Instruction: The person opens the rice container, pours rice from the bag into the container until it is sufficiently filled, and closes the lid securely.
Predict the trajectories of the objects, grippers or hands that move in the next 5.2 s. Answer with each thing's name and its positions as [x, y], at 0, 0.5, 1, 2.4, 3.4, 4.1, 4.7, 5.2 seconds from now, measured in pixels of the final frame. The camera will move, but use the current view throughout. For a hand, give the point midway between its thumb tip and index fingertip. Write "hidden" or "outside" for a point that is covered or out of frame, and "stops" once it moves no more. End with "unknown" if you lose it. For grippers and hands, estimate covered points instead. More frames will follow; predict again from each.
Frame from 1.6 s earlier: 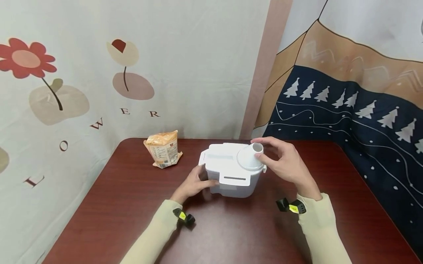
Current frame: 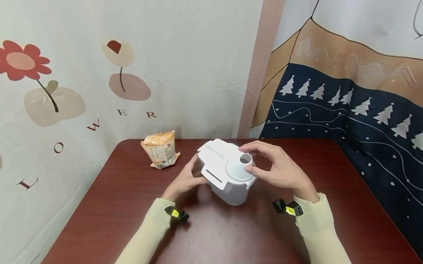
left hand: [202, 164] [204, 165] [204, 165] [208, 167] [211, 168] [219, 176] stops
right hand: [237, 161] [238, 162] [234, 165] [231, 168] [227, 169] [225, 176] stops

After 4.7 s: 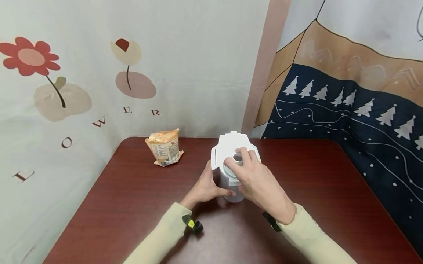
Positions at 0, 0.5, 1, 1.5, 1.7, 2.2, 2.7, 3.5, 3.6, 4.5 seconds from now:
white container lid with spout: [235, 155] [234, 155] [235, 154] [234, 153] [234, 153] [234, 154] [236, 156] [236, 158] [237, 158] [241, 161]
clear plastic rice container: [231, 188] [227, 184] [227, 183] [226, 183] [226, 182] [223, 182] [227, 183] [234, 191] [234, 191] [241, 191]
right hand: [230, 174] [229, 175] [228, 176] [227, 178] [227, 177] [227, 178] [234, 183] [234, 169] [237, 165] [236, 166]

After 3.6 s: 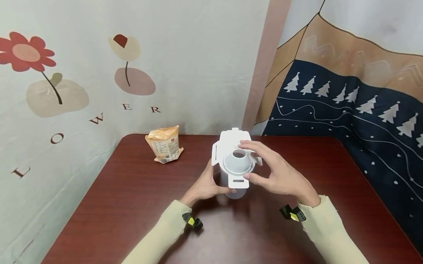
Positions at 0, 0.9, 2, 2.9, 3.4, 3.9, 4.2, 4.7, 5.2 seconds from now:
white container lid with spout: [236, 155] [241, 159] [239, 158] [238, 157] [238, 157] [238, 157] [238, 157] [238, 153] [250, 146]
clear plastic rice container: [234, 188] [240, 189] [238, 186] [236, 183] [236, 183] [237, 183] [236, 183] [235, 181] [235, 175]
right hand: [236, 163] [236, 164] [252, 146] [253, 142] [238, 146] [237, 149] [237, 149] [240, 146] [257, 140]

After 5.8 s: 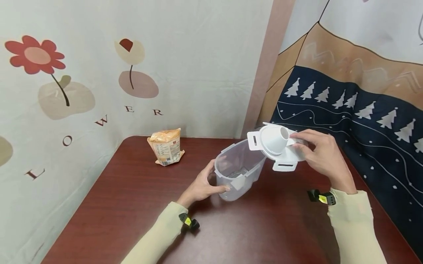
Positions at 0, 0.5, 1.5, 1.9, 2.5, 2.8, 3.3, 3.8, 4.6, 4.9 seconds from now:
white container lid with spout: [280, 145] [296, 149] [297, 170] [294, 175] [300, 177] stops
left hand: [221, 173] [221, 173] [221, 173] [221, 173] [214, 168] [203, 157] [178, 144] [158, 137] [149, 141] [154, 143]
right hand: [288, 142] [303, 147] [301, 168] [298, 173] [293, 172] [292, 171] [289, 167] [279, 160] [257, 161] [250, 163]

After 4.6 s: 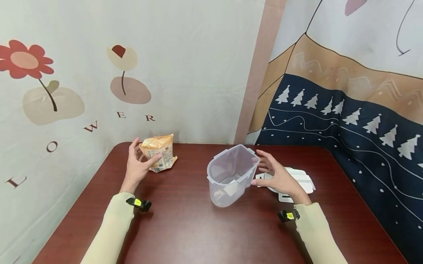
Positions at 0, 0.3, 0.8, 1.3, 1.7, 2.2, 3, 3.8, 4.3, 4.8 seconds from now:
orange and white rice bag: [159, 153] [159, 153] [159, 153] [159, 153] [162, 155] [164, 158] [166, 152] [174, 145] [193, 140] [220, 140]
left hand: [141, 147] [146, 149] [152, 153] [152, 154] [155, 156] [157, 159] [159, 156] [166, 149] [185, 145] [212, 146]
right hand: [249, 166] [243, 168] [241, 168] [241, 168] [241, 168] [241, 168] [241, 168] [242, 168] [257, 159] [261, 154]

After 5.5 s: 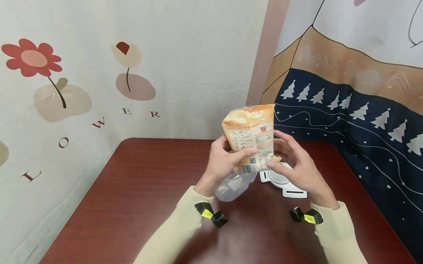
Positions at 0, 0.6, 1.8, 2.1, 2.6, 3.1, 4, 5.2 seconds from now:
orange and white rice bag: [251, 139] [263, 140] [287, 148] [289, 151] [289, 151] [287, 151] [284, 152] [281, 152]
left hand: [245, 141] [259, 142] [278, 157] [281, 159] [280, 159] [280, 159] [278, 161] [275, 159]
right hand: [265, 147] [275, 144] [301, 150] [303, 152] [304, 153] [301, 151] [292, 152] [289, 150]

